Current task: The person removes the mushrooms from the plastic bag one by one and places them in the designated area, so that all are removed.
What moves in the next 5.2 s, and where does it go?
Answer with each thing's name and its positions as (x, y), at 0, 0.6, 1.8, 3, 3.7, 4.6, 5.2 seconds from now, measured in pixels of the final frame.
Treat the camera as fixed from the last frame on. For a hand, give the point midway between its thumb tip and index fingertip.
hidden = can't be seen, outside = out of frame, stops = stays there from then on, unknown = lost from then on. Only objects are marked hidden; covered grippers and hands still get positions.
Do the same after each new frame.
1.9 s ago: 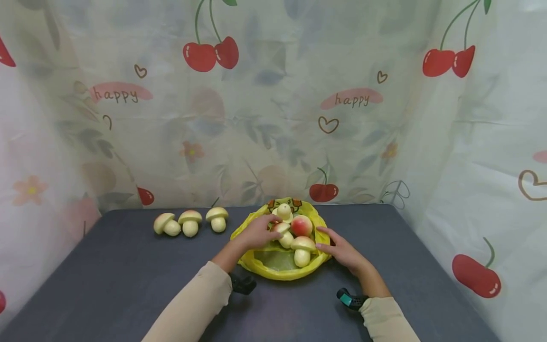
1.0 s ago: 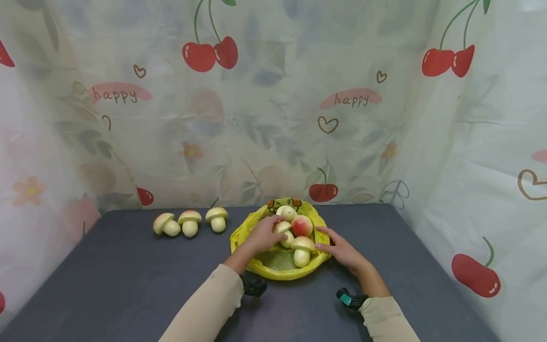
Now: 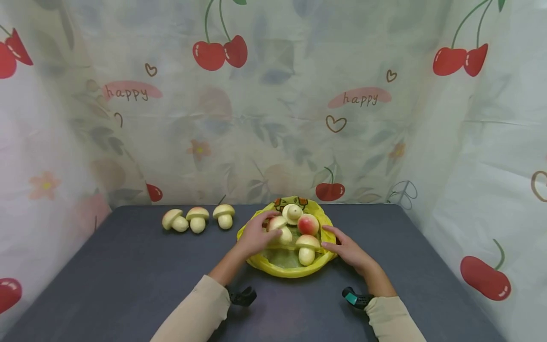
cream toy mushroom with red-tipped cap: (280, 230) (264, 226) (195, 228) (151, 236) (155, 235) stops
left hand: (281, 219) (264, 218) (195, 221) (152, 227) (156, 226) (155, 227) (159, 220)

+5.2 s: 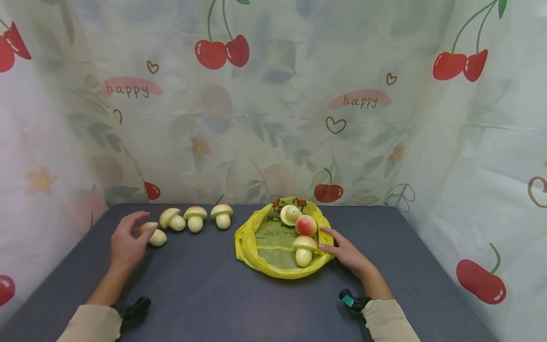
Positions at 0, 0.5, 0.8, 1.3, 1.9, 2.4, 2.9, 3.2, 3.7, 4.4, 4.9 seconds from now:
cream toy mushroom with red-tipped cap: (291, 215) (291, 215) (291, 215) (291, 215) (291, 215) (291, 215) (291, 215) (291, 215) (292, 218) (287, 223) (282, 222)
left hand: (157, 218) (162, 215) (165, 213) (184, 201) (220, 201) (254, 207) (281, 207) (289, 204) (298, 215) (293, 223) (286, 220)

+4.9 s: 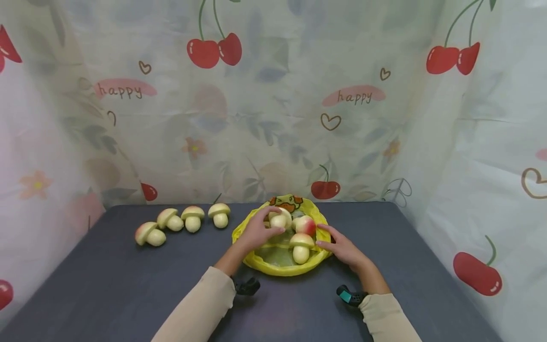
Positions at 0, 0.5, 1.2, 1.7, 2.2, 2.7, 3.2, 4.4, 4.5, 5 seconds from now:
cream toy mushroom with red-tipped cap: (279, 220) (269, 219) (238, 229) (221, 238) (202, 240) (183, 242) (177, 240) stops
left hand: (283, 218) (273, 214) (244, 225) (226, 234) (208, 238) (191, 239) (185, 236) (181, 235) (181, 235) (192, 231)

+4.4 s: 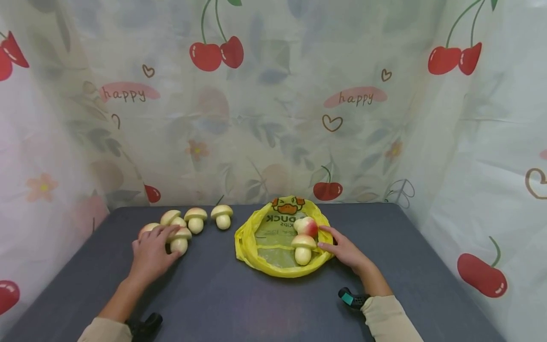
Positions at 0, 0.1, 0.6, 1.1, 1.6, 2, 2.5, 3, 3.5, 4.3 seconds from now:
left hand: (184, 236) (184, 236) (194, 232) (226, 230) (261, 235) (276, 234) (291, 231) (300, 239) (307, 242) (305, 244)

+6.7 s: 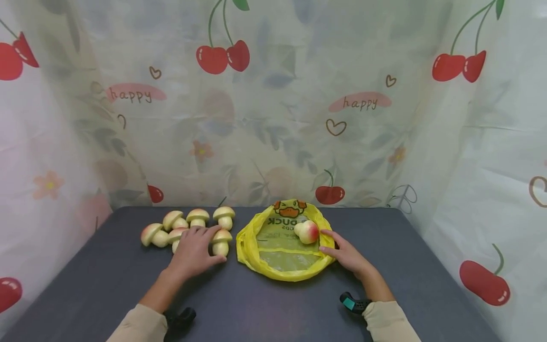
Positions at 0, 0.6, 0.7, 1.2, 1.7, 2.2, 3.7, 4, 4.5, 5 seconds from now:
cream toy mushroom with red-tipped cap: (221, 243) (210, 242) stops
left hand: (226, 239) (216, 240) (215, 240) (210, 238) (210, 238) (212, 239) (264, 215) (277, 215) (299, 217) (313, 227)

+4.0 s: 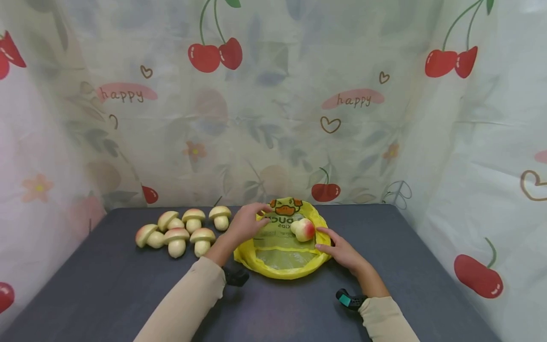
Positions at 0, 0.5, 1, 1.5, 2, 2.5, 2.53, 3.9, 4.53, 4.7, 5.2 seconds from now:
cream toy mushroom with red-tipped cap: (303, 230) (303, 230) (305, 230) (301, 232) (294, 229) (276, 220) (274, 221) (228, 233) (225, 234) (224, 234) hidden
left hand: (273, 214) (295, 215) (309, 225) (305, 229) (298, 225) (280, 216) (278, 216) (235, 228) (231, 227) (230, 226) unknown

